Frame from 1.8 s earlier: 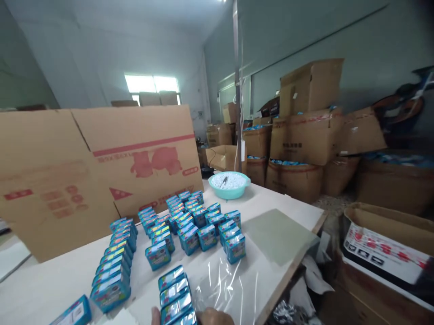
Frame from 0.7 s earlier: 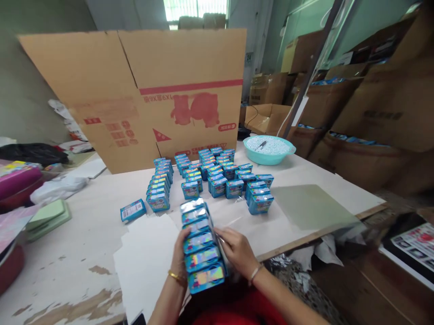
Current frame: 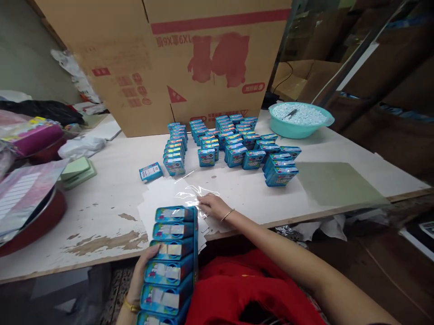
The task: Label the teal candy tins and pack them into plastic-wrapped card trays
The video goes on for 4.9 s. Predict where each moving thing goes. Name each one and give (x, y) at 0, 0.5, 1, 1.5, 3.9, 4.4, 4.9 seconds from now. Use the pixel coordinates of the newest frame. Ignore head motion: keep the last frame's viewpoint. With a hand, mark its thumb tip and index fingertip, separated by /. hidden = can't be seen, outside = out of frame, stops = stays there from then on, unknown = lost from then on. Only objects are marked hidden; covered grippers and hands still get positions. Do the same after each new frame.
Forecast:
card tray filled with teal tins: (197, 232) (182, 253) (188, 238) (181, 236) (161, 254) (160, 221) (160, 216)
clear plastic sleeve: (190, 191) (205, 191) (198, 185) (192, 178) (159, 249) (158, 222) (158, 218)
right hand: (200, 206)/(199, 208) (190, 195)/(189, 198) (197, 189)/(193, 191) (202, 193)/(203, 195) (198, 251)/(201, 252) (189, 240)/(181, 211) (186, 221)/(183, 214)

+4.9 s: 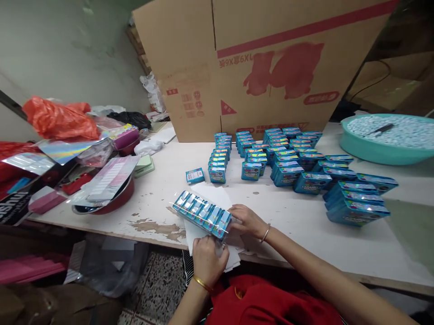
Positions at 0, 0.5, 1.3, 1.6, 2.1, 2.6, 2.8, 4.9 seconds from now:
card tray filled with teal tins: (202, 215) (203, 210) (210, 208) (211, 207) (212, 205) (211, 223) (186, 260) hidden
clear plastic sleeve: (200, 216) (204, 213) (210, 208) (211, 207) (212, 206) (211, 222) (186, 258) hidden
left hand: (223, 245)/(219, 247) (194, 213)/(192, 214) (183, 204)/(187, 207) (184, 203)/(189, 205) (185, 199)/(189, 203) (176, 210)/(174, 219) (137, 264)/(140, 277) unknown
right hand: (226, 227)/(223, 219) (243, 210)/(242, 207) (239, 205)/(246, 213) (241, 204)/(247, 211) (244, 199)/(246, 207) (237, 210)/(247, 217) (207, 230)/(220, 233) unknown

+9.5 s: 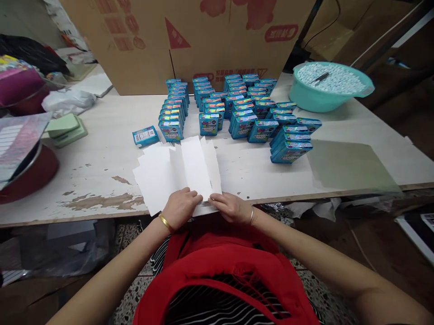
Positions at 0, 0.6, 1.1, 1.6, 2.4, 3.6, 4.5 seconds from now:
white and teal foldable card tray: (194, 171) (193, 166) (195, 167) (195, 165) (212, 183) (216, 180) (229, 169)
left hand: (196, 202)/(197, 206) (200, 194)/(202, 185) (194, 207)/(182, 182) (201, 196)/(201, 199) (218, 165)/(218, 158) (207, 164)/(212, 163) (224, 180)/(226, 171)
right hand: (217, 208)/(206, 203) (215, 200)/(204, 191) (207, 198)/(206, 198) (209, 194)/(207, 198) (236, 178)/(219, 165) (234, 164)/(228, 165) (239, 179)/(236, 169)

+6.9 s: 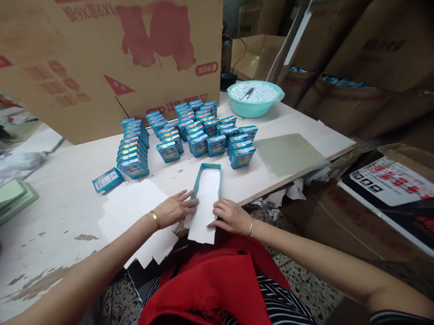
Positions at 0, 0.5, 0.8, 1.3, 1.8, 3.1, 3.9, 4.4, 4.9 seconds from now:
white and teal foldable card tray: (205, 199) (208, 198) (206, 192) (204, 188) (201, 188) (213, 186) (207, 189) stops
bunch of three teal tins: (241, 153) (241, 153) (241, 153) (241, 153) (241, 153) (244, 138) (222, 150) stops
pair of teal tins: hidden hidden hidden hidden hidden (248, 125) (248, 125) (241, 120) (244, 126)
teal candy tin: (248, 133) (248, 133) (248, 133) (248, 133) (248, 133) (248, 133) (248, 133) (241, 126) (251, 133)
left hand: (186, 214)/(198, 214) (205, 221)/(208, 222) (209, 214)/(214, 207) (213, 213)/(214, 206) (215, 209)/(210, 216) (245, 149)/(240, 115) (217, 147)/(214, 130) (223, 135)/(222, 134) (228, 136)/(226, 118)
right hand: (210, 225)/(214, 217) (229, 215)/(218, 212) (226, 215)/(217, 211) (218, 214)/(214, 206) (215, 210)/(217, 211) (239, 182)/(233, 168) (252, 145)/(258, 136) (238, 130)/(247, 122) (255, 137)/(255, 132)

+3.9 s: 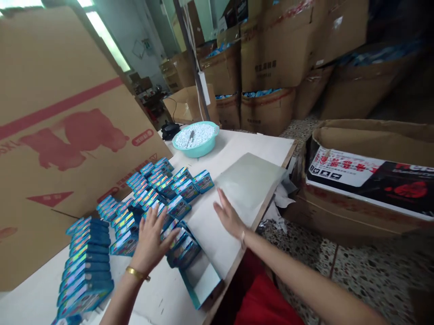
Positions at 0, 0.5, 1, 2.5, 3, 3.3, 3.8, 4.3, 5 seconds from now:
bunch of three teal tins: (183, 247) (183, 247) (183, 247) (183, 247) (183, 247) (183, 247) (175, 236) (175, 236) (179, 238)
pair of teal tins: (178, 207) (184, 199) (193, 199) (194, 291) (198, 294) (191, 297) (194, 295) (193, 283) (193, 287)
teal candy tin: (203, 181) (198, 182) (209, 186) (185, 255) (189, 262) (184, 264) (185, 263) (181, 262) (181, 262)
left hand: (178, 229)/(169, 209) (182, 207)/(181, 204) (189, 202)/(180, 184) (191, 308)/(164, 253) (197, 311)/(171, 266) (191, 311)/(170, 264) (189, 313)/(176, 261) (184, 307)/(185, 278) (189, 311)/(192, 293)
right hand: (212, 208)/(215, 190) (196, 189)/(202, 174) (214, 190)/(212, 184) (215, 251)/(206, 234) (215, 275)/(200, 262) (211, 261)/(203, 249) (179, 256)/(167, 230) (182, 250)/(174, 224) (209, 301)/(199, 259)

